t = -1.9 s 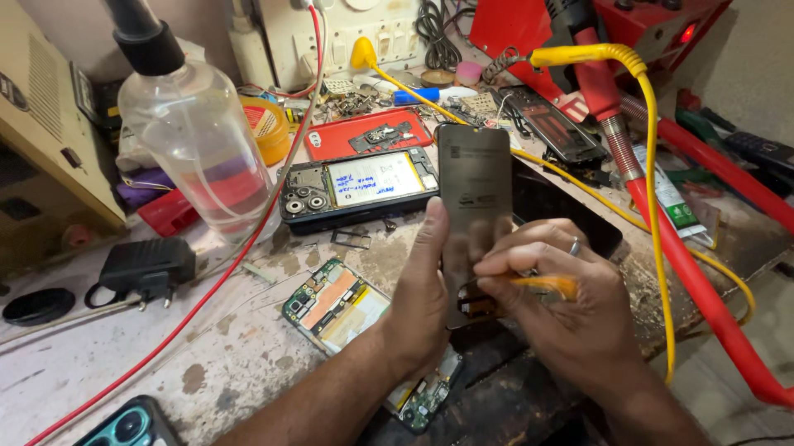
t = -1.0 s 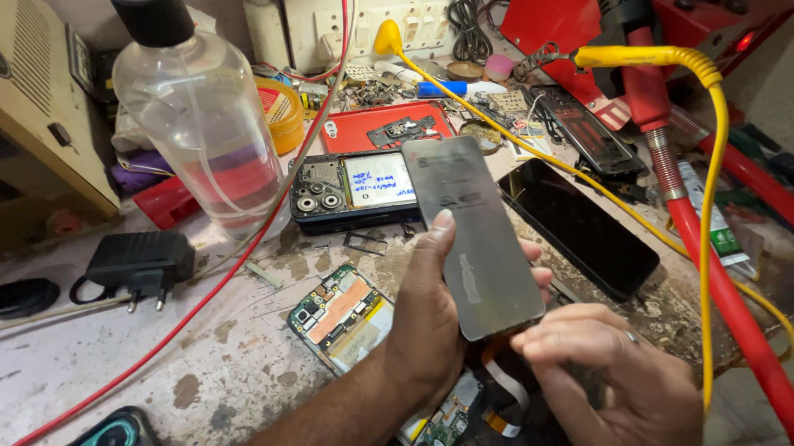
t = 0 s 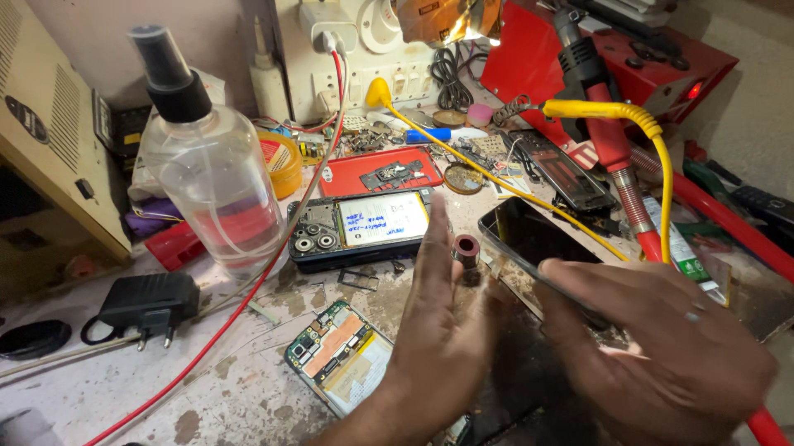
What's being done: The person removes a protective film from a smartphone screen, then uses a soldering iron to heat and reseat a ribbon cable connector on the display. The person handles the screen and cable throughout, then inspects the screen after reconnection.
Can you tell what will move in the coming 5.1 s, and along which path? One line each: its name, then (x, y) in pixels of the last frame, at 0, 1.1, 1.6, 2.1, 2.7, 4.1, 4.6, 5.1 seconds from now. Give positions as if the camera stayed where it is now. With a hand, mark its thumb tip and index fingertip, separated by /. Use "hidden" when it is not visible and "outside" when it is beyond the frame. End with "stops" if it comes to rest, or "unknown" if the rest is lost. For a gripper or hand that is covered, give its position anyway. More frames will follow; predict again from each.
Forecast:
black phone display panel with orange ribbon cable: (543, 279) (485, 329) (488, 332) (474, 354) (476, 351) (456, 389) (437, 427) outside
left hand: (496, 288)/(427, 202) (501, 284)/(465, 228) (508, 286)/(456, 231) (498, 308)/(441, 239) (500, 312)/(442, 240) (482, 346)/(425, 250) (461, 382)/(404, 269) (429, 437)/(376, 295)
right hand: (547, 285)/(567, 265) (546, 393)/(585, 386) (541, 386)/(582, 382) (529, 421)/(572, 394) (531, 415)/(566, 386) outside/(540, 427) outside outside

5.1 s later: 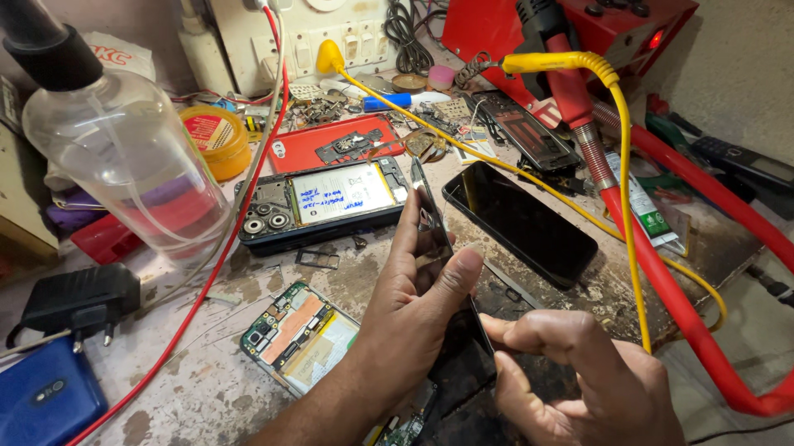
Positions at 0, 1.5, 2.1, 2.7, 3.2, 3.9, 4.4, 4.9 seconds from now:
black phone display panel with orange ribbon cable: (454, 295) (469, 237) (464, 242) (465, 237) (472, 230) (482, 229) (462, 234) (466, 230)
left hand: (470, 254)/(416, 196) (512, 256)/(438, 173) (504, 263)/(434, 173) (506, 271)/(437, 169) (519, 274)/(447, 152) (514, 285)/(452, 167) (495, 246)/(429, 176) (492, 231)/(458, 186)
right hand: (500, 361)/(525, 331) (534, 289)/(547, 263) (527, 297)/(533, 262) (502, 261)/(498, 213) (499, 230)/(507, 164) (502, 194)/(518, 122) (508, 303)/(531, 241) (512, 282)/(550, 238)

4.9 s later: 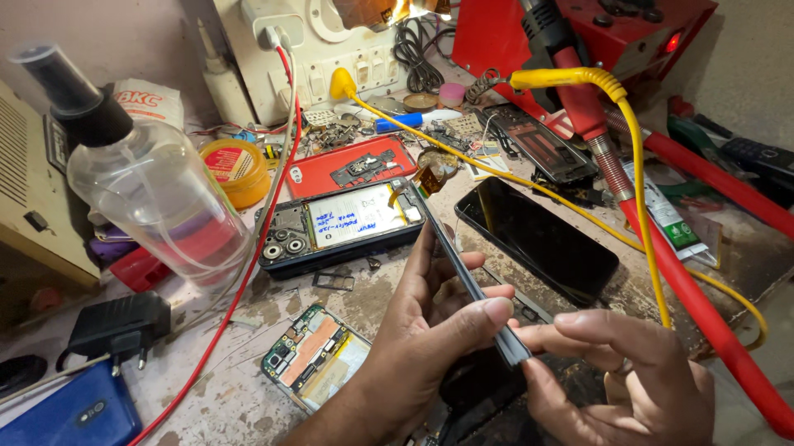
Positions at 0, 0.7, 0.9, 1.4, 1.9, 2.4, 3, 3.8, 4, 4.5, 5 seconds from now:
black phone display panel with orange ribbon cable: (466, 295) (471, 291) (471, 292) (474, 287) (464, 285) (460, 272) (457, 273) (459, 277) (462, 276) (469, 283) (507, 259)
left hand: (496, 305)/(458, 232) (501, 306)/(441, 224) (506, 310)/(442, 223) (512, 309)/(440, 215) (495, 295)/(461, 235) (481, 288)/(446, 229) (479, 291)/(451, 231) (486, 294)/(457, 223) (492, 307)/(466, 246) (505, 316)/(468, 230) (548, 369)/(407, 194)
right hand: (531, 364)/(579, 310) (530, 361)/(587, 309) (530, 346)/(594, 309) (533, 339)/(595, 300) (533, 338)/(598, 291) (522, 348)/(550, 291) (521, 348)/(562, 299) (541, 331)/(588, 294) (530, 348)/(558, 293) (541, 324)/(585, 290) (579, 306)/(653, 252)

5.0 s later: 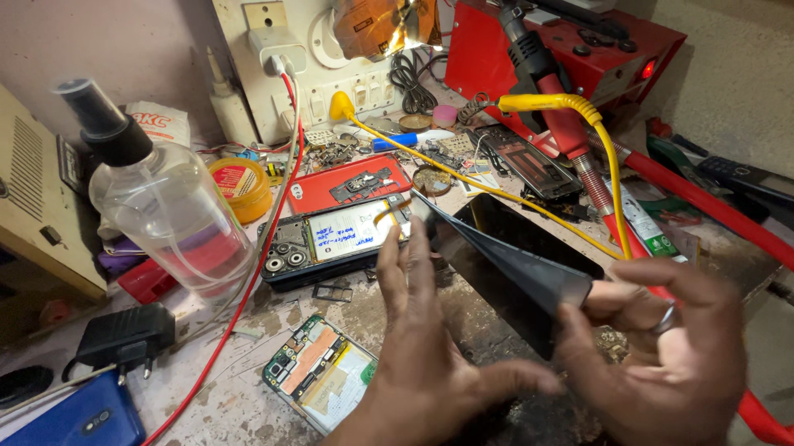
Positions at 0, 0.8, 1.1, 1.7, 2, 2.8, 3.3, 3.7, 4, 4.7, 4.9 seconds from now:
black phone display panel with orange ribbon cable: (499, 273) (507, 274) (490, 274) (473, 289) (470, 290) (455, 279) (444, 284) (446, 281) (447, 280) (450, 280) (441, 285)
left hand: (543, 378)/(403, 212) (517, 323)/(461, 225) (524, 330)/(447, 217) (521, 319)/(442, 236) (518, 310)/(447, 235) (482, 287)/(438, 224) (467, 284)/(424, 229) (476, 282)/(421, 226) (469, 281)/(423, 224) (474, 281)/(418, 224) (468, 280)/(415, 232)
right hand: (569, 316)/(635, 263) (569, 248)/(554, 225) (544, 226)/(531, 201) (516, 307)/(542, 200) (513, 289)/(542, 199) (493, 264)/(515, 176) (482, 312)/(489, 243) (473, 298)/(510, 235) (480, 297)/(512, 226) (494, 301)/(492, 290) (487, 305)/(486, 296)

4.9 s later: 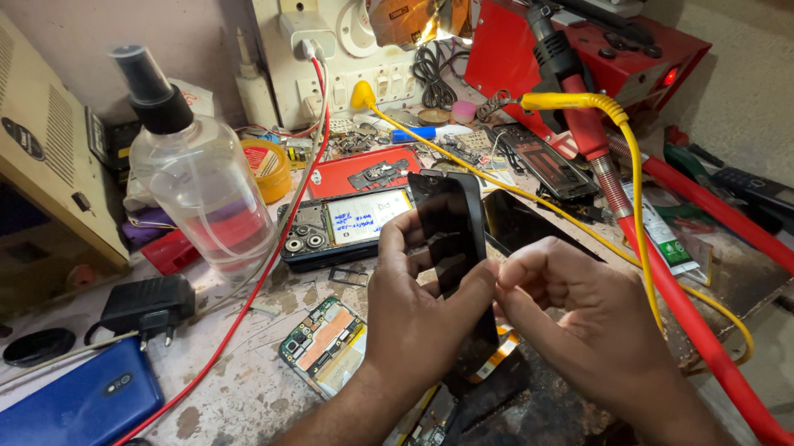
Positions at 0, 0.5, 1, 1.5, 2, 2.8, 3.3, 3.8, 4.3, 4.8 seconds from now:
black phone display panel with orange ribbon cable: (462, 271) (460, 270) (470, 268) (477, 265) (480, 259) (471, 255) (469, 249) (478, 244) (545, 306) (543, 291)
left hand: (490, 267)/(437, 219) (488, 270)/(436, 217) (502, 281)/(446, 217) (509, 281)/(452, 213) (512, 280)/(448, 208) (499, 271)/(441, 203) (518, 290)/(437, 194) (522, 300)/(434, 190) (508, 320)/(509, 239) (494, 307)/(482, 225)
right hand: (506, 293)/(505, 284) (504, 312)/(517, 289) (511, 303)/(528, 284) (511, 295)/(537, 270) (522, 282)/(515, 269) (509, 318)/(538, 267) (522, 322)/(557, 263) (510, 325)/(557, 276) (596, 312)/(629, 241) (584, 297)/(589, 254)

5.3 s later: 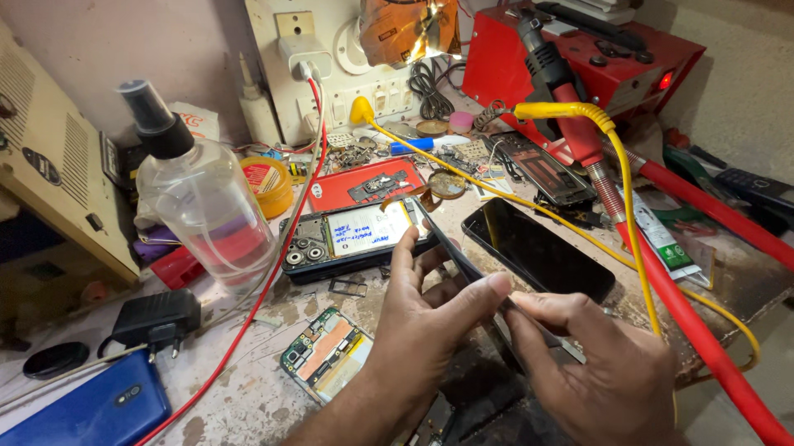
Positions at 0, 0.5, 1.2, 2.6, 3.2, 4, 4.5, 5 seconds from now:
black phone display panel with orange ribbon cable: (476, 291) (471, 299) (467, 308) (471, 308) (469, 302) (470, 305) (470, 304) (476, 299)
left hand: (493, 285)/(427, 221) (512, 309)/(414, 214) (510, 320)/(406, 205) (519, 313)/(444, 216) (523, 317)/(441, 220) (523, 321)/(447, 220) (520, 322)/(449, 218) (530, 323)/(464, 217)
right hand: (514, 314)/(529, 302) (523, 311)/(530, 275) (492, 297)/(502, 276) (496, 279)/(503, 257) (488, 276)/(490, 253) (490, 266)/(495, 240) (484, 269)/(492, 241) (500, 250)/(504, 228)

